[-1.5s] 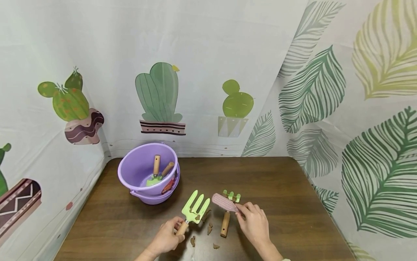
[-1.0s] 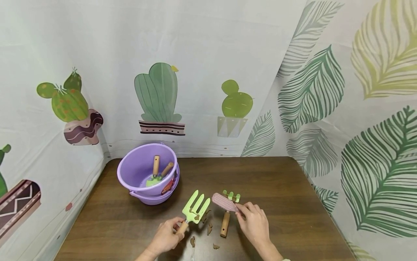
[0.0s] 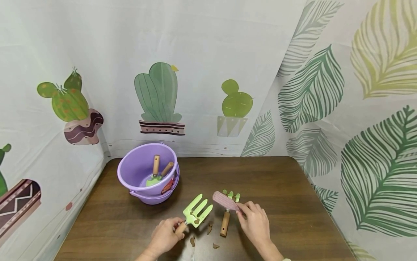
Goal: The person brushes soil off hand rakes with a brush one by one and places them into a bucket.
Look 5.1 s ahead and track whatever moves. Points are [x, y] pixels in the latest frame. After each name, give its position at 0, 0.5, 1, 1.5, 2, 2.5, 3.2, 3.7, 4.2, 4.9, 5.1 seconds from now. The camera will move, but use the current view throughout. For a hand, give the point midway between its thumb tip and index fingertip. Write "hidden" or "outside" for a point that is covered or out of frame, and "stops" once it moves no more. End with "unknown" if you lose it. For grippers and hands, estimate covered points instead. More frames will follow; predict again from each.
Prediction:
pink brush: [232, 205] [219, 212] [211, 218] [210, 218] [218, 215] [211, 216] [218, 213] [211, 215] [216, 216] [211, 220] [214, 218]
right hand: [239, 210] [227, 216] [219, 221] [219, 221] [226, 218] [220, 219] [227, 216] [219, 218] [224, 219] [220, 222] [222, 221]

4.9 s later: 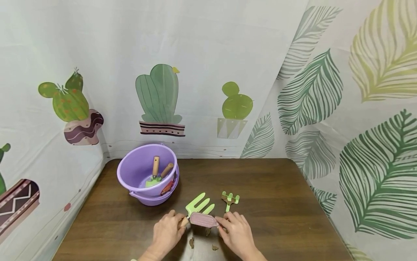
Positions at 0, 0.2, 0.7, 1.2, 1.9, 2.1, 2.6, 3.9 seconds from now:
pink brush: [210, 222] [214, 220] [219, 216] [215, 218] [221, 212] [221, 211] [218, 214] [230, 211]
right hand: [220, 223] [221, 222] [227, 219] [223, 221] [229, 216] [229, 216] [227, 218] [237, 215]

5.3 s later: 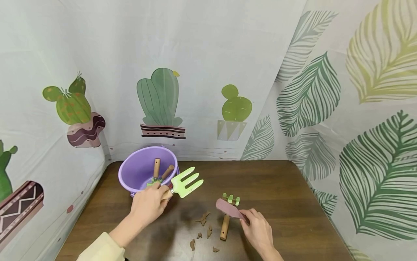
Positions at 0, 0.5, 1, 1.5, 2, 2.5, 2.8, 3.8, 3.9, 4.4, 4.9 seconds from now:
green three-pronged hand fork with wooden handle: [177, 188] [165, 177] [156, 171] [149, 166] [145, 162] [139, 186] [149, 185] stops
pink brush: [235, 212] [235, 211] [235, 212] [235, 213] [235, 213] [235, 213] [235, 213] [241, 211] [241, 211] [244, 210] [245, 210]
left hand: [166, 197] [156, 185] [148, 178] [141, 173] [138, 169] [139, 164] [142, 167] [179, 176] [183, 178] [197, 191] [206, 204]
right hand: [242, 217] [243, 217] [243, 218] [243, 219] [243, 220] [243, 220] [244, 220] [249, 217] [249, 217] [251, 217] [253, 218]

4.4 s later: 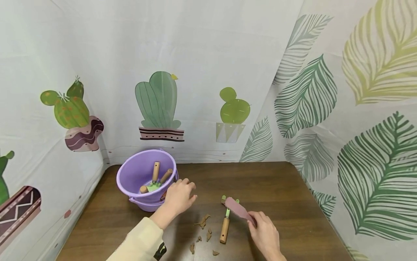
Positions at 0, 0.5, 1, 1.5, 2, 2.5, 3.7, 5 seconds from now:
pink brush: [243, 212] [244, 213] [250, 212] [257, 213] [264, 218] [267, 220] stops
left hand: [196, 193] [205, 206] [214, 220] [223, 226] [227, 226] [230, 225] [223, 226] [218, 220]
right hand: [251, 219] [252, 220] [258, 219] [265, 222] [273, 226] [276, 228] stops

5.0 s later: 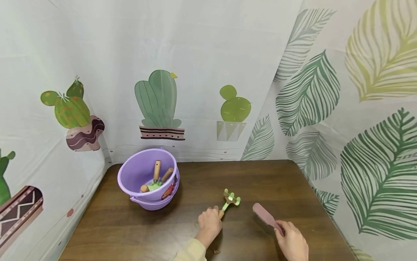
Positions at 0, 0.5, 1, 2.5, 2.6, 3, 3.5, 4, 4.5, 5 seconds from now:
small green hand rake with wooden handle: [223, 210] [214, 209] [205, 210] [203, 219] [203, 219] [203, 218] [198, 214] [199, 216] [201, 217] [195, 213]
pink brush: [269, 218] [265, 220] [254, 214] [218, 212] [218, 212] [218, 211] [221, 213] [218, 213] [215, 209] [220, 212]
left hand: [219, 219] [209, 218] [199, 219] [197, 229] [198, 229] [197, 229] [193, 225] [194, 226] [195, 228] [190, 223]
right hand: [278, 227] [273, 228] [262, 222] [227, 218] [226, 218] [226, 218] [228, 221] [226, 220] [223, 215] [228, 219]

